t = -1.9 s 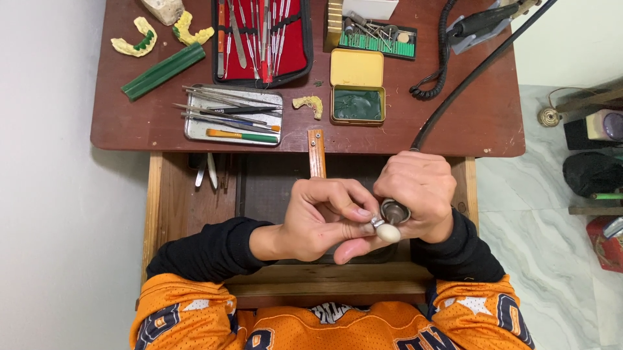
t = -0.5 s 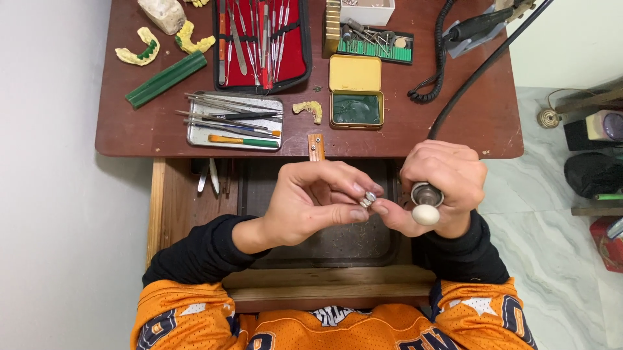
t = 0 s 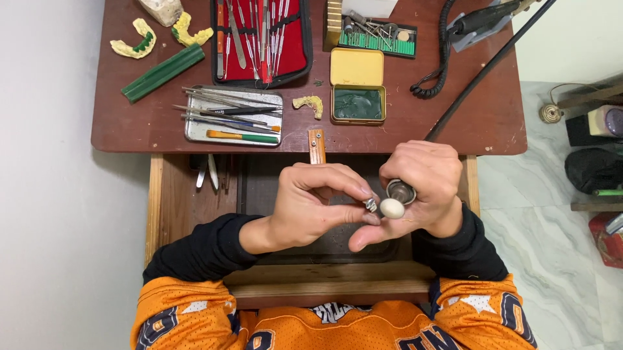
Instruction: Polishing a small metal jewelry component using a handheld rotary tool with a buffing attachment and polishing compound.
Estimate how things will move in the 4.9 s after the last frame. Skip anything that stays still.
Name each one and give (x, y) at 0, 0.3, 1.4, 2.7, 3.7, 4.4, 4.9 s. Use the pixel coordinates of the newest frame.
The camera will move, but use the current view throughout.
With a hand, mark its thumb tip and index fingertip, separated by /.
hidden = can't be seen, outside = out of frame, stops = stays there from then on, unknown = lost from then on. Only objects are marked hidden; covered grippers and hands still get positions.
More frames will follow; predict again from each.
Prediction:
rotary handpiece with white buffing tip: (401, 191) (397, 196) (395, 204) stops
small silver jewelry piece: (371, 205) (374, 211) (375, 218) stops
left hand: (375, 221)/(369, 197) (377, 225)/(370, 203) (380, 231)/(377, 212) (379, 229)/(374, 213) (380, 218)/(372, 214) stops
right hand: (345, 229)/(389, 192) (341, 235)/(382, 195) (365, 237)/(375, 202) (358, 226)/(375, 199) (359, 229)/(377, 200) (367, 237)/(378, 200) (369, 237)/(377, 201)

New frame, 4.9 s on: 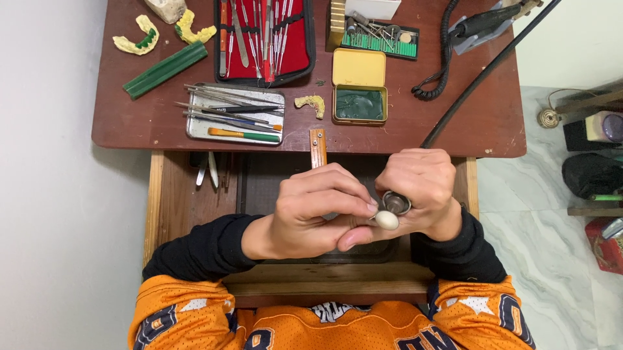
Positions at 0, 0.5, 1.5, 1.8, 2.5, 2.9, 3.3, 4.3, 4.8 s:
rotary handpiece with white buffing tip: (396, 202) (403, 202) (413, 192) (433, 168) (426, 127) (422, 125) (415, 127) (423, 126) (428, 145)
small silver jewelry piece: (373, 217) (378, 218) (373, 207) (355, 181) hidden hidden hidden (318, 145) (318, 145)
white polishing compound block: (165, 8) (165, 8) (165, 8) (165, 8) (165, 8) (165, 8) (165, 8) outside (300, 82)
left hand: (381, 216)/(375, 217) (380, 221)/(374, 212) (373, 222)/(371, 200) (349, 195)/(331, 164) (315, 157)/(316, 158) (316, 153)/(317, 154) (322, 147)/(324, 146) (179, 8)/outside (298, 127)/(277, 40)
right hand: (372, 235)/(379, 200) (374, 239)/(385, 203) (357, 225)/(397, 193) (413, 173)/(413, 172) (397, 126)/(413, 99) (396, 128)/(413, 96) (388, 130)/(404, 98) (400, 132)/(413, 104) (360, 190)/(416, 129)

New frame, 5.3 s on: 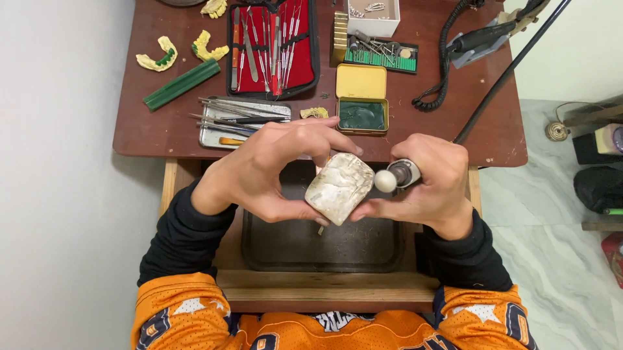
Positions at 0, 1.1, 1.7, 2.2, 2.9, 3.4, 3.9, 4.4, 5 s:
rotary handpiece with white buffing tip: (403, 173) (400, 173) (429, 158) (427, 158) (414, 144) (398, 182) (394, 188) stops
small silver jewelry piece: (322, 154) (322, 154) (322, 154) (322, 154) (355, 155) (367, 188) (369, 199) (371, 203) (371, 209)
white polishing compound block: (340, 188) (332, 193) (299, 132) (300, 125) stops
left hand: (330, 225)/(323, 167) (327, 228)/(314, 184) (296, 153)/(289, 121) (302, 149)/(289, 118) (356, 161)/(356, 157) (371, 198)/(359, 192) (376, 204)/(369, 207) (376, 208)/(369, 212) (377, 212)/(369, 214)
right hand: (352, 218)/(396, 165) (352, 220)/(393, 168) (380, 188)/(420, 157) (382, 160)/(418, 155) (389, 141)/(399, 126) (347, 201)/(387, 177) (346, 215)/(382, 187) (349, 220)/(384, 189) (352, 222)/(380, 188)

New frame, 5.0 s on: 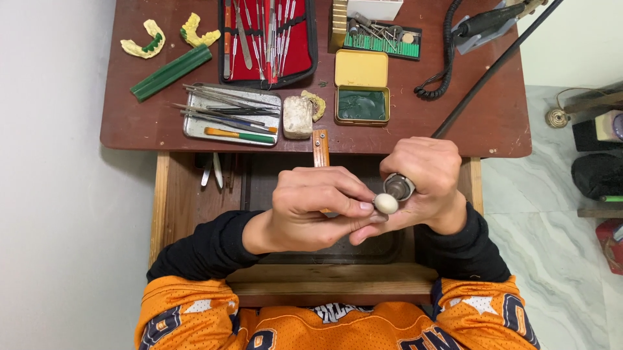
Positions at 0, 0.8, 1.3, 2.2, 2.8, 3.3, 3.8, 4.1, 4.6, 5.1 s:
left hand: (380, 210)/(372, 212) (376, 217)/(369, 217) (377, 215)/(368, 216) (381, 223)/(370, 220) (379, 224)/(371, 221) (382, 222)/(370, 223) (378, 217)/(371, 222) (377, 219)/(375, 223) (378, 219)/(372, 225) (378, 225)/(373, 226)
right hand: (353, 219)/(382, 183) (364, 225)/(387, 181) (362, 226)/(385, 181) (367, 235)/(387, 186) (361, 238)/(382, 189) (362, 235)/(383, 189) (360, 238)/(383, 191) (361, 234)/(395, 187) (350, 231)/(386, 191) (353, 231)/(386, 190)

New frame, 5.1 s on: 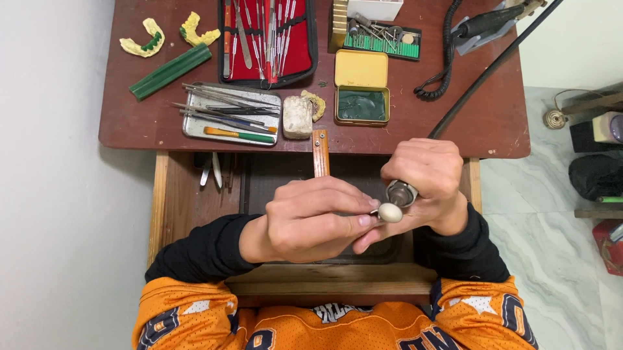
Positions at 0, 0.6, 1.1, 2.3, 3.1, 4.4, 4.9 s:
right hand: (354, 231)/(386, 191) (358, 237)/(384, 191) (358, 234)/(386, 189) (359, 238)/(382, 193) (362, 236)/(385, 190) (367, 236)/(391, 192) (368, 236)/(389, 192)

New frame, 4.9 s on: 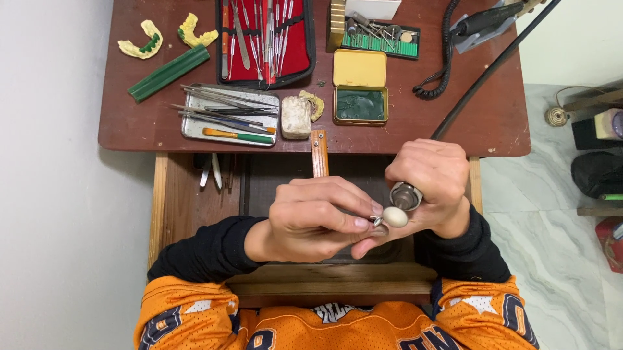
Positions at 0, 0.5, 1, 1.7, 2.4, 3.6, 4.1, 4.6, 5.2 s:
small silver jewelry piece: (376, 221) (375, 217) (373, 217) (370, 214) stops
left hand: (382, 230)/(372, 230) (377, 225)/(369, 227) (377, 224)/(368, 226) (375, 221)/(368, 223) (373, 223)/(367, 226) (376, 220)/(368, 225) (374, 219)/(364, 221) (378, 223)/(367, 214) (376, 225)/(366, 219)

